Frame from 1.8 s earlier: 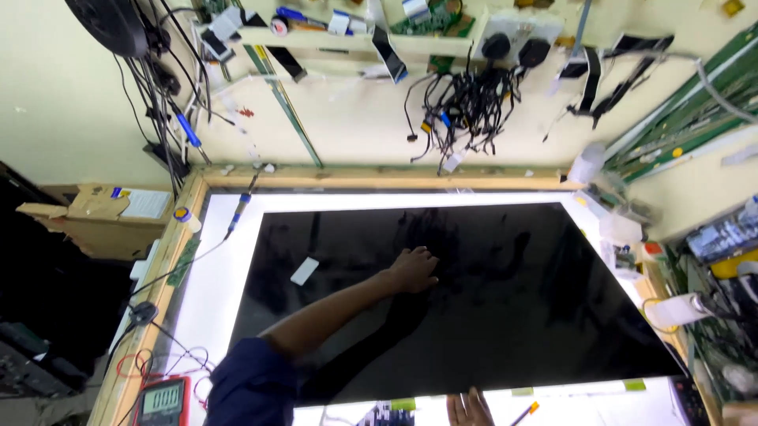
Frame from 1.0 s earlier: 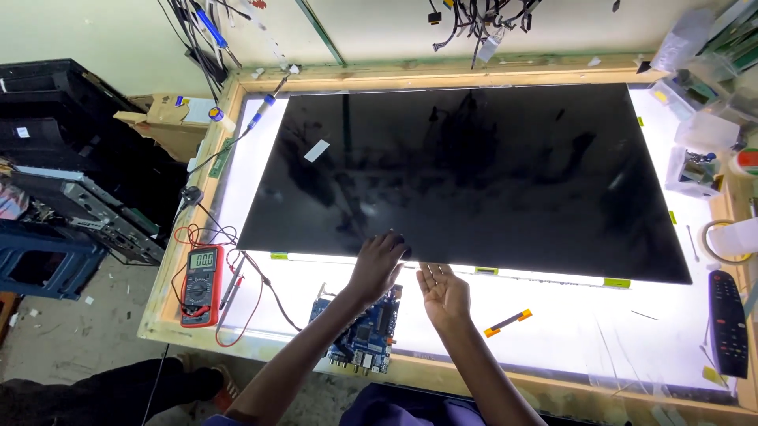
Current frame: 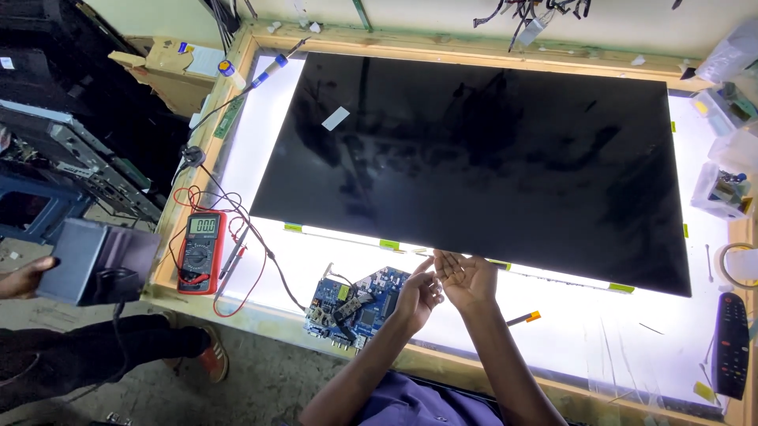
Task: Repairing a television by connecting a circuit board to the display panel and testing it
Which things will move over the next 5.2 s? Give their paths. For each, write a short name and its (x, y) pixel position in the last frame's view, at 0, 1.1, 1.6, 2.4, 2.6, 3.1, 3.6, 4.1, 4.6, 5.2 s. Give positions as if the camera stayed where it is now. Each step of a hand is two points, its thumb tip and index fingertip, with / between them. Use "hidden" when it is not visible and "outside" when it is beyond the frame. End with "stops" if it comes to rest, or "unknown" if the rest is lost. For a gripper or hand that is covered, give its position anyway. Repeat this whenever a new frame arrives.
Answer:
black TV display panel: (480, 163) (474, 150) (473, 151) (469, 149) (427, 177) stops
left hand: (432, 274)/(434, 259) (435, 307)/(445, 296) (431, 316)/(443, 310) (405, 249)/(409, 241) (407, 246)/(407, 241) (407, 240)/(407, 240) (406, 242)/(407, 241) (406, 243)/(412, 244) (410, 248)/(413, 243) (413, 259)/(413, 256)
right hand: (459, 262)/(451, 249) (462, 244)/(448, 244) (465, 243)/(452, 243) (436, 262)/(440, 250) (437, 263)/(441, 251) (437, 264)/(439, 252) (438, 263)/(439, 252) (438, 263)/(439, 253) (430, 256)/(427, 250) (427, 250)/(427, 248)

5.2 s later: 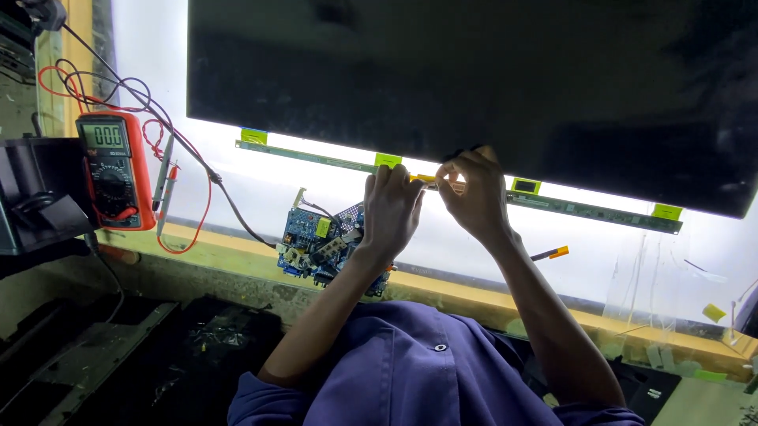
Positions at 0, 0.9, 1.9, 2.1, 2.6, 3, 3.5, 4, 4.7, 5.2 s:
short orange flex ribbon: (424, 180) (426, 175) (413, 174) stops
left hand: (418, 191)/(418, 189) (421, 189)/(421, 186) (417, 223)/(426, 205) (418, 227)/(427, 202) (418, 229)/(427, 203) (420, 232)/(426, 204) (418, 229)/(423, 193) stops

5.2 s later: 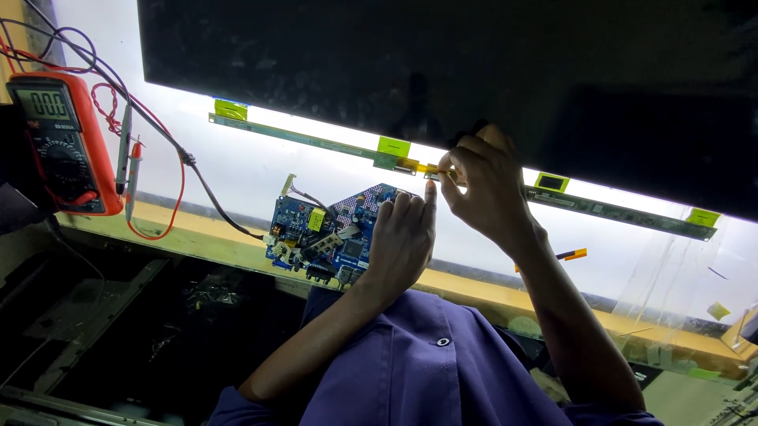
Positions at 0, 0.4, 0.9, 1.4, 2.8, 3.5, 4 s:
left hand: (422, 226)/(431, 187) (424, 226)/(431, 188) (426, 222)/(431, 186) (428, 224)/(432, 188) (426, 220)/(436, 182) (436, 217)/(436, 186) (354, 324)/(364, 308)
right hand: (443, 178)/(442, 173) (443, 176)/(443, 173) (446, 172)/(450, 172) (449, 171)/(450, 170) (451, 175)/(450, 173) (460, 261)/(456, 247) (443, 277)/(438, 267)

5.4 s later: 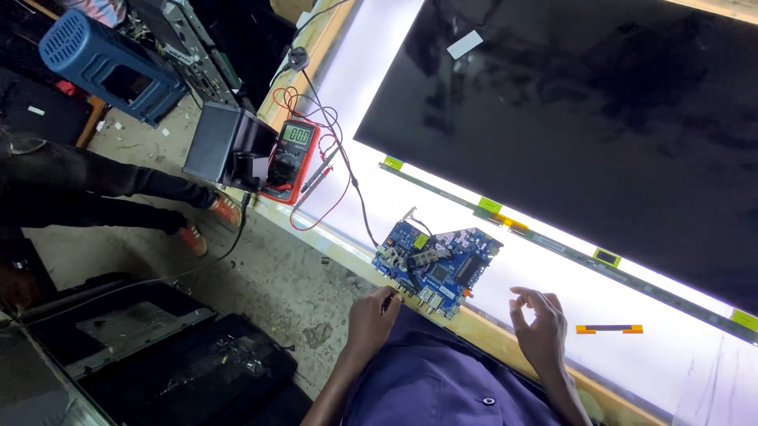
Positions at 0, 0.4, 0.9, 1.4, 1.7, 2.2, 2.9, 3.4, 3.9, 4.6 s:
blue main circuit board: (435, 263) (435, 263) (435, 263) (435, 263) (430, 265) (438, 267) (457, 272) (481, 276) (497, 303) (503, 303)
display cable with silver connector: (413, 219) (413, 219) (419, 218) (430, 216) (461, 246) (465, 267) (503, 286) (527, 286) (539, 331) (549, 262)
left hand: (400, 295)/(399, 302) (394, 290)/(394, 299) (376, 291)/(379, 298) (372, 274)/(375, 279) (383, 269)/(379, 267) (391, 265)/(387, 268) (417, 284)/(413, 284) (445, 293)/(442, 292) (465, 306)/(462, 304) (488, 300)/(479, 296)
right hand: (514, 304)/(513, 293) (469, 271)/(468, 267) (428, 223)/(434, 226) (430, 225)/(438, 228) (458, 248)/(464, 248) (463, 273)/(464, 273) (498, 288)/(500, 284) (526, 289)/(524, 289) (542, 329)/(541, 328) (556, 266)/(556, 273)

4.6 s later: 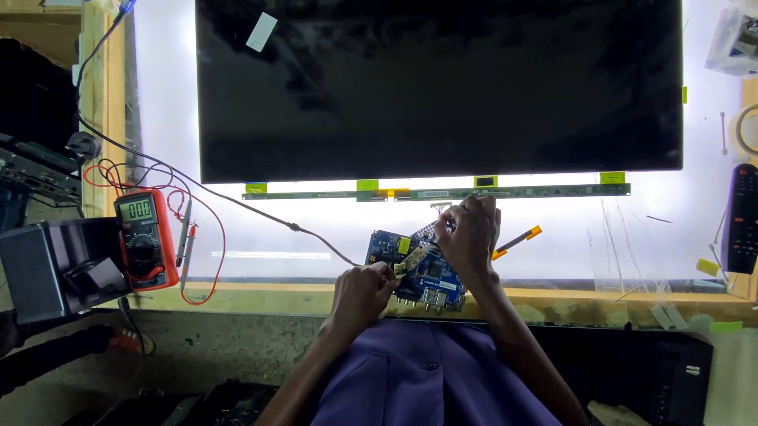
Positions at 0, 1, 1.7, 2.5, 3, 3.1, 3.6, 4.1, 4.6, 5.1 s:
blue main circuit board: (420, 270) (429, 270) (430, 270) (428, 267) (405, 269) (404, 269) (403, 273) (392, 265) (402, 267) (402, 267)
display cable with silver connector: (441, 213) (461, 227) (459, 236) (477, 259) (472, 273) (472, 280) (476, 287) (469, 280) stops
left hand: (398, 284)/(390, 283) (423, 220)/(421, 217) (424, 255)/(416, 238) (407, 253)/(403, 238) (369, 258)/(365, 244) (363, 256)/(359, 243) (428, 234)/(437, 228) (395, 227)/(418, 204) (239, 255)/(232, 272) (259, 227)/(215, 228)
right hand: (444, 218)/(447, 223) (460, 233)/(464, 240) (456, 234)/(457, 237) (472, 261)/(467, 256) (462, 274)/(461, 273) (467, 279)/(464, 279) (468, 287)/(466, 286) (463, 279)/(460, 281) stops

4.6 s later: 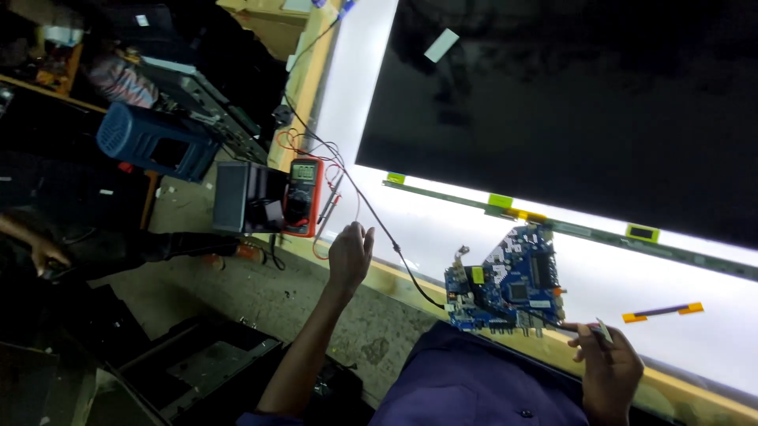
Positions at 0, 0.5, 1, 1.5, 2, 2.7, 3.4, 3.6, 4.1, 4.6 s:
blue main circuit board: (507, 288) (507, 288) (507, 288) (507, 288) (507, 288) (534, 310) (527, 310) (516, 304) (501, 296) (511, 296)
display cable with silver connector: (595, 330) (592, 333) (581, 339) (594, 360) (632, 370) (631, 361) (627, 344) (620, 317) (572, 250) (588, 257)
black power cord: (368, 207) (363, 198) (361, 201) (358, 238) (376, 213) stops
left hand: (371, 228)/(362, 241) (387, 212)/(353, 202) (360, 187)/(363, 194) (358, 221)/(369, 242) (412, 227)/(400, 243) (535, 271)/(559, 242) (521, 263)/(527, 245) (489, 258)/(495, 247) (459, 267)/(453, 251) (459, 287)/(441, 280)
right hand: (582, 326)/(580, 329) (580, 329)/(572, 331) (570, 335)/(565, 335) (583, 357)/(569, 355) (620, 366)/(611, 366) (622, 356)/(614, 359) (618, 340)/(612, 339) (609, 313)/(605, 312) (566, 249)/(561, 251) (585, 254)/(586, 253)

